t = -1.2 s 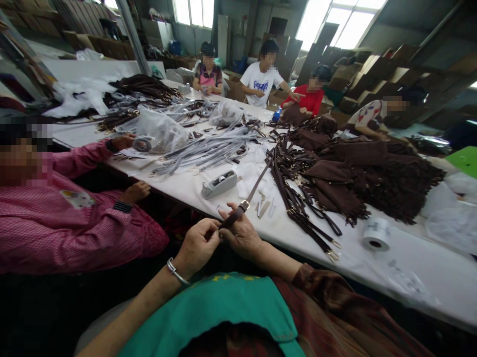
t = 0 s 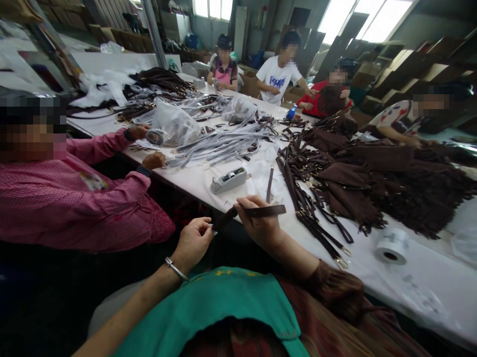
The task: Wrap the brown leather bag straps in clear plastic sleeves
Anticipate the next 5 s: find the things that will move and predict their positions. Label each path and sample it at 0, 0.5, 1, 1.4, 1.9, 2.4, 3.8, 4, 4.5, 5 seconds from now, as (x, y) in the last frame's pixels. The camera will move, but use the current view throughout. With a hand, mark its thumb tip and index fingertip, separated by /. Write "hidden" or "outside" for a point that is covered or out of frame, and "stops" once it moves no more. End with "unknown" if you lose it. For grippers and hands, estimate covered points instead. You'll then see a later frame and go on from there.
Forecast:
brown leather strap with buckle: (262, 211) (262, 214) (266, 233) (261, 227) (264, 226) (264, 227) (256, 219) (261, 233) (249, 219) (257, 217)
clear plastic sleeve: hidden (213, 224) (216, 213) (218, 219) (221, 225) (220, 221) (218, 220) (218, 219) (220, 238) (224, 219)
left hand: (214, 227)/(213, 233) (214, 223)/(213, 231) (215, 223)/(215, 229) (218, 223)/(217, 230) (222, 227)/(222, 232) (221, 227)/(222, 232) (223, 219)/(221, 223) (219, 222)/(219, 227) (222, 227)/(220, 231) (224, 222)/(222, 228)
right hand: (239, 210)/(234, 202) (234, 219)/(235, 215) (237, 222)/(234, 221) (230, 229)/(235, 223) (234, 227)/(237, 224) (233, 229)/(232, 227) (231, 215)/(235, 214) (232, 225)/(230, 223) (230, 236)/(227, 218) (230, 226)/(226, 223)

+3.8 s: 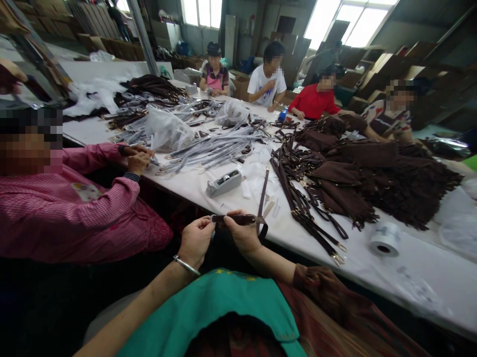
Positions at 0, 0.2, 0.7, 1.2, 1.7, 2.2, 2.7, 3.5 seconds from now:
brown leather strap with buckle: (250, 219) (255, 233) (243, 220) (251, 217) (259, 238) (244, 216) (242, 223) (250, 226)
clear plastic sleeve: (212, 223) (212, 221) (215, 241) (218, 222) (214, 222) (214, 226) (213, 219) (224, 229)
left hand: (218, 222)/(216, 225) (214, 225)/(214, 230) (217, 229)/(215, 233) (219, 224)/(217, 231) (213, 228)/(213, 232) (215, 228)/(217, 232) (216, 226)/(215, 231) (221, 228)/(220, 234)
right hand: (225, 217)/(229, 215) (227, 227)/(225, 225) (224, 237)/(221, 220) (225, 227)/(220, 225) (225, 234)/(219, 229) (221, 222)/(221, 230) (226, 230)/(223, 217) (224, 238)/(224, 240)

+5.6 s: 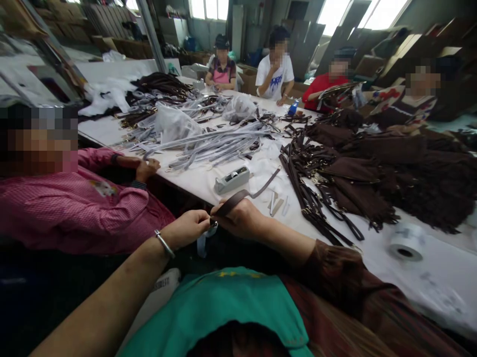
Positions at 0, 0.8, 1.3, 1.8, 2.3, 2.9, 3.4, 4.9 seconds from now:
brown leather strap with buckle: (234, 201) (206, 245) (233, 233) (234, 228) (237, 222) (242, 219) (241, 219) (240, 204)
clear plastic sleeve: hidden hidden hidden hidden (205, 229) (213, 219) (205, 251) (202, 252)
right hand: (213, 219)/(215, 222) (207, 276)/(210, 268) (220, 279)/(222, 281) (215, 265)/(216, 270) (208, 233)/(213, 240) (210, 227)/(212, 230) (220, 247)/(215, 242) (298, 162)/(291, 161)

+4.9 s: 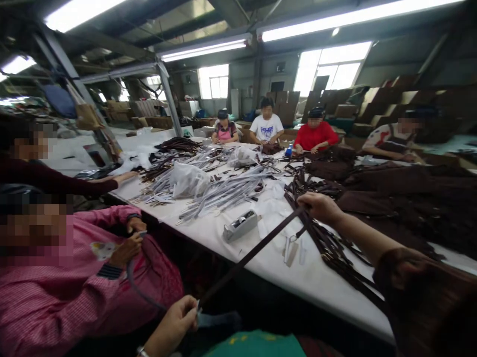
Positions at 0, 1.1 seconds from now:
brown leather strap with buckle: (252, 254) (211, 150)
clear plastic sleeve: (215, 320) (209, 294)
left hand: (202, 306)/(197, 313) (197, 283)/(190, 292)
right hand: (302, 205)/(296, 204) (286, 13)/(272, 62)

